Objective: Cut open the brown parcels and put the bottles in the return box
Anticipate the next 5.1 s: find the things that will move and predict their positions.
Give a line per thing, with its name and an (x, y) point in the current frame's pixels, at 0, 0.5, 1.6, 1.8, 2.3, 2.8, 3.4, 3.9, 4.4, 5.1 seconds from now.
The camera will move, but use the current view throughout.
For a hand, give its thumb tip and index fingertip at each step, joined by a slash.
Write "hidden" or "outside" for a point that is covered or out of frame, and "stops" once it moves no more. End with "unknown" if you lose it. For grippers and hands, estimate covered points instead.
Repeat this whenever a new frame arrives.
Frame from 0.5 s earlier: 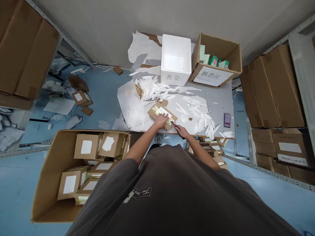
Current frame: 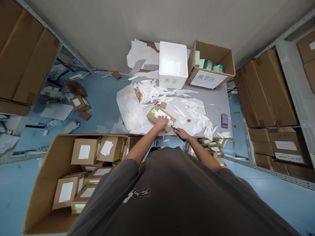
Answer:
taped brown parcel: (161, 118) (161, 120) (160, 122) (161, 123) (164, 126) (185, 133) (251, 175) (242, 165) hidden hidden
red and black utility knife: (177, 132) (183, 132) (191, 126) (186, 127) (190, 126) stops
left hand: (164, 131)/(168, 122) (167, 126)/(169, 116) (168, 122)/(167, 116) (168, 123)/(166, 117) (170, 123)/(166, 119) (193, 135)/(191, 131) (255, 184)/(258, 180) (232, 165)/(239, 160) (179, 142)/(177, 133) (107, 177)/(94, 174)
right hand: (171, 131)/(176, 133) (182, 132)/(181, 134) (191, 123)/(192, 125) (188, 122)/(188, 125) (176, 127)/(178, 126) (194, 139)/(194, 136) (249, 185)/(248, 184) (244, 178)/(250, 178) (196, 139)/(197, 130) (112, 157)/(102, 149)

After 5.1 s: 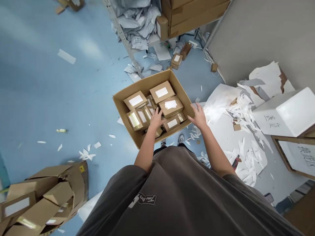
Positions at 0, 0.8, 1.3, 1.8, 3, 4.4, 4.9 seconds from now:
taped brown parcel: (162, 92) (161, 91) (160, 89) (159, 93) (225, 129) (238, 143) (243, 142)
red and black utility knife: (236, 162) (236, 162) (236, 162) (236, 162) (236, 162) (234, 157) (257, 154)
left hand: (166, 120)/(162, 110) (164, 95)/(156, 85) (164, 103)/(163, 96) (162, 106)/(163, 98) (212, 132)/(222, 125) (225, 147)/(236, 135) (233, 148)/(240, 135)
right hand: (188, 116)/(190, 105) (174, 98)/(173, 87) (168, 98)/(163, 83) (169, 101)/(160, 87) (216, 140)/(230, 131) (231, 157)/(232, 158) (253, 154)/(252, 152)

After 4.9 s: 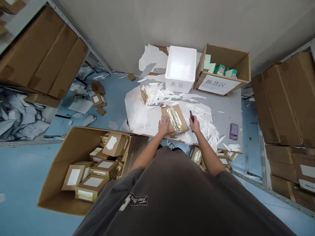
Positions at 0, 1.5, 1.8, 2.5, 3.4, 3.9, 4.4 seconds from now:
taped brown parcel: (175, 120) (173, 120) (174, 121) (172, 122) (170, 125) stops
red and black utility knife: (192, 117) hidden (180, 134) (189, 124) (189, 138) (191, 141) (192, 145)
left hand: (175, 130)/(170, 117) (170, 125)/(167, 112) (171, 125)/(167, 112) (173, 137)/(178, 129) (168, 138)/(176, 130) stops

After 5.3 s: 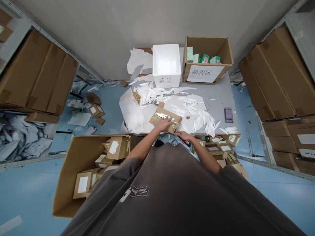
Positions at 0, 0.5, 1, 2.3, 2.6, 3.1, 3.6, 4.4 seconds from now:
red and black utility knife: (183, 138) (189, 133) (180, 127) (180, 129) (180, 109) (180, 125) (182, 125) (184, 125)
left hand: (166, 132)/(173, 124) (170, 124)/(173, 114) (169, 120)/(172, 113) (169, 120)/(168, 111) (163, 124)/(160, 117) (161, 126)/(169, 125) (172, 131)/(174, 119) (171, 131)/(174, 121)
right hand: (174, 132)/(177, 136) (186, 125)/(185, 130) (179, 128)/(180, 126) (174, 128)/(180, 128) (175, 111)/(180, 110) (173, 125)/(180, 124) unknown

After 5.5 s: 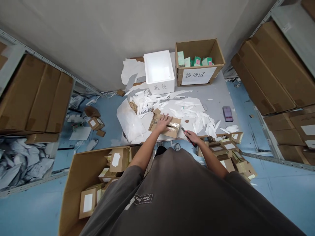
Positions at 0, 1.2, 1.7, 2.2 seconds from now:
red and black utility knife: (188, 136) (183, 125) (182, 132) (186, 126)
left hand: (169, 130)/(172, 118) (172, 126)/(170, 121) (168, 126)/(165, 118) (169, 133)/(159, 123)
right hand: (183, 132)/(187, 136) (185, 128)/(186, 125) (175, 131)/(180, 129) (180, 121)/(182, 124)

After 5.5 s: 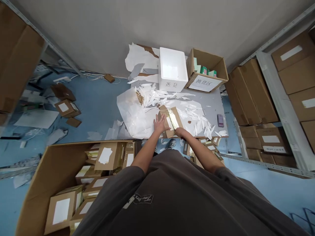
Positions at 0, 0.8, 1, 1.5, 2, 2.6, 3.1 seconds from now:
red and black utility knife: hidden (184, 125) (185, 122) (182, 135) (183, 143) (186, 138) (182, 134)
left hand: (171, 128)/(166, 115) (169, 135)/(175, 129) (171, 136)/(176, 128) (169, 139)/(173, 130) (169, 139)/(174, 129) (173, 132)/(177, 120) (173, 128)/(176, 121)
right hand: (173, 133)/(174, 132) (177, 128)/(184, 126) (178, 126)/(184, 124) (179, 133)/(179, 136) (178, 138)/(180, 142) (185, 134)/(182, 135) (182, 136)/(184, 133)

